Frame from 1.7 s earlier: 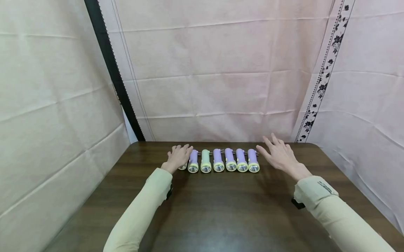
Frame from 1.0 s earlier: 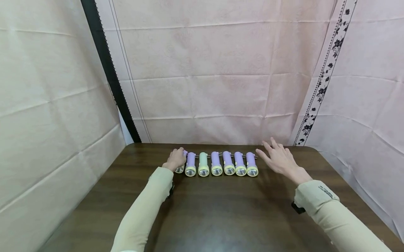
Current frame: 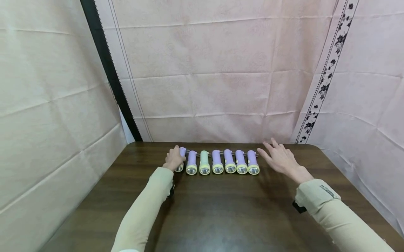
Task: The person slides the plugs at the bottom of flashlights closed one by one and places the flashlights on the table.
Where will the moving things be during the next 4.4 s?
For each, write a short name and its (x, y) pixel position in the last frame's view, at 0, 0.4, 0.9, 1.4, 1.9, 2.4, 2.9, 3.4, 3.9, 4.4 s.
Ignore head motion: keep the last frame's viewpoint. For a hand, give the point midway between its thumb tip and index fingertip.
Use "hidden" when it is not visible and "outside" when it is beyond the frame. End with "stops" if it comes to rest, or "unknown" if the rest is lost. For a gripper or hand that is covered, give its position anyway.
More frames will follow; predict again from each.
purple flashlight with yellow rim: (181, 159) (180, 158) (182, 156) (183, 158) (186, 156) (192, 156) (199, 156) (205, 155) (207, 156) (209, 157)
left hand: (181, 154) (179, 153) (181, 152) (182, 153) (186, 152) (191, 152) (198, 151) (204, 150) (207, 151) (209, 152)
right hand: (260, 145) (260, 146) (258, 145) (257, 146) (255, 145) (252, 144) (248, 144) (245, 144) (243, 145) (239, 145)

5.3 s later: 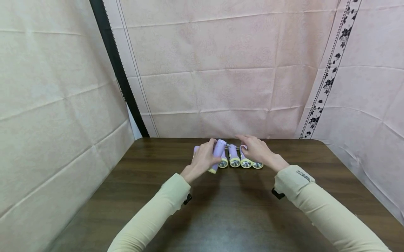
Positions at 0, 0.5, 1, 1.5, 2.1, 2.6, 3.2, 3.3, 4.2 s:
purple flashlight with yellow rim: (217, 155) (218, 155) (218, 156) (219, 157) (221, 158) (211, 163) (201, 175) (201, 176) (200, 184)
left hand: (217, 150) (217, 152) (218, 153) (219, 154) (221, 154) (213, 156) (205, 164) (205, 167) (206, 177)
right hand: (237, 141) (233, 144) (230, 146) (231, 147) (231, 147) (231, 147) (238, 150) (239, 150) (240, 153)

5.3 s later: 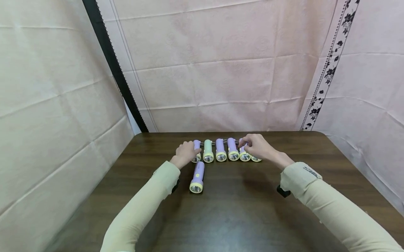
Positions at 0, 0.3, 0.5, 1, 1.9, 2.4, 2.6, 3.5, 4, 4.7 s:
purple flashlight with yellow rim: (197, 151) (196, 151) (196, 152) (195, 152) (193, 146) (196, 145) (197, 144) (204, 143) (208, 143) (213, 145)
left hand: (196, 152) (193, 144) (194, 144) (194, 146) (193, 143) (196, 142) (198, 142) (206, 140) (209, 139) (214, 140)

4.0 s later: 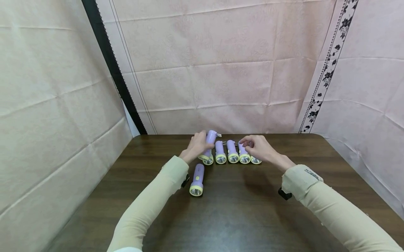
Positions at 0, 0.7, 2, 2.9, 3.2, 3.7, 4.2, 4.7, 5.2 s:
purple flashlight with yellow rim: (208, 146) (213, 147) (217, 153) (220, 154) (220, 154) (220, 154) (222, 155) (217, 158) (212, 169)
left hand: (209, 141) (214, 142) (219, 149) (221, 150) (221, 150) (222, 151) (224, 151) (219, 153) (217, 163)
right hand: (242, 146) (241, 144) (236, 146) (232, 146) (233, 146) (232, 146) (232, 147) (234, 146) (243, 155)

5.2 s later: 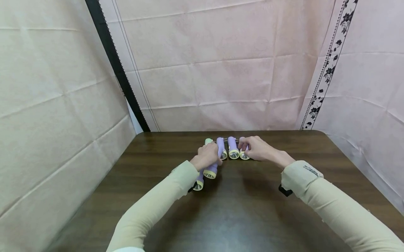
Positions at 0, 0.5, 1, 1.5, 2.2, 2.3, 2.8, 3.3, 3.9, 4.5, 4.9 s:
purple flashlight with yellow rim: (212, 165) (211, 174) stops
mint green flashlight: (209, 143) (209, 143) (209, 143) (209, 143) (209, 143) (209, 143) (210, 147) (210, 148) (204, 138) stops
left hand: (217, 159) (218, 165) (218, 169) (218, 169) (212, 150) (210, 145) (210, 144) (210, 144) (204, 137) (201, 137) (205, 135)
right hand: (242, 151) (246, 151) (246, 151) (247, 152) (247, 149) (247, 148) (249, 148) (251, 148) (247, 141) (245, 141) (242, 141)

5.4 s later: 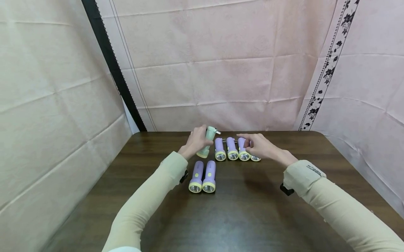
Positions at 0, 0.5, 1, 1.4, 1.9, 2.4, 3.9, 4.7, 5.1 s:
mint green flashlight: (207, 142) (210, 144) (213, 145) (215, 146) (218, 145) (219, 145) (189, 159) (184, 176) (183, 176)
left hand: (208, 137) (212, 139) (215, 141) (218, 142) (221, 141) (222, 141) (195, 148) (190, 163) (189, 162)
right hand: (240, 142) (237, 140) (233, 141) (231, 142) (233, 142) (233, 142) (237, 142) (242, 146) (243, 146)

